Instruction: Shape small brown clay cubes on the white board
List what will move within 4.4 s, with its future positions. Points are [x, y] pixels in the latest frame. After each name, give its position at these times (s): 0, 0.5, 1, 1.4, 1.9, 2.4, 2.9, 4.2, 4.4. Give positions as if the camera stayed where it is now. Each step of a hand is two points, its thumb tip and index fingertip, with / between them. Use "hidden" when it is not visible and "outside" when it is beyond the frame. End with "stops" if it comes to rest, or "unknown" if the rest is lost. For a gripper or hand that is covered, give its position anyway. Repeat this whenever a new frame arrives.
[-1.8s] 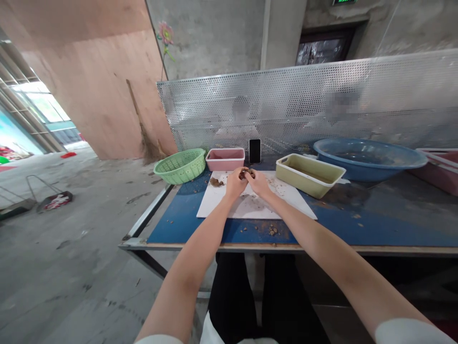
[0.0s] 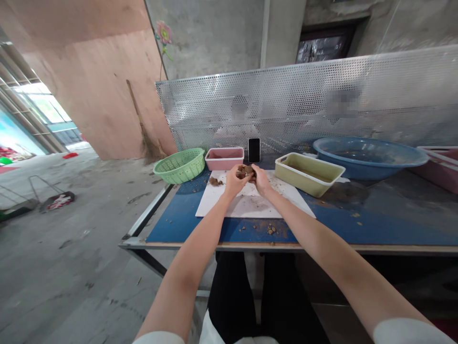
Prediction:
right hand: [250, 162]/[247, 172] [250, 163]/[251, 172] [250, 164]/[252, 174] [247, 166]/[247, 173] [247, 166]/[248, 174] [247, 166]/[247, 173] [247, 167]/[247, 174] [243, 168]/[249, 173] [243, 168]/[248, 173]

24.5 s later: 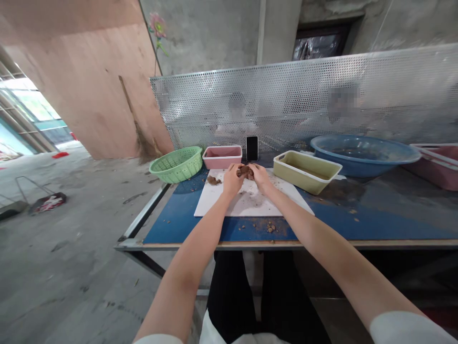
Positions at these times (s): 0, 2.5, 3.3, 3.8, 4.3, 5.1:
left hand: [244, 173]/[244, 167] [247, 170]/[245, 168] [245, 169]/[245, 165] [247, 170]/[246, 163] [244, 170]/[243, 164] [255, 167]/[251, 162]

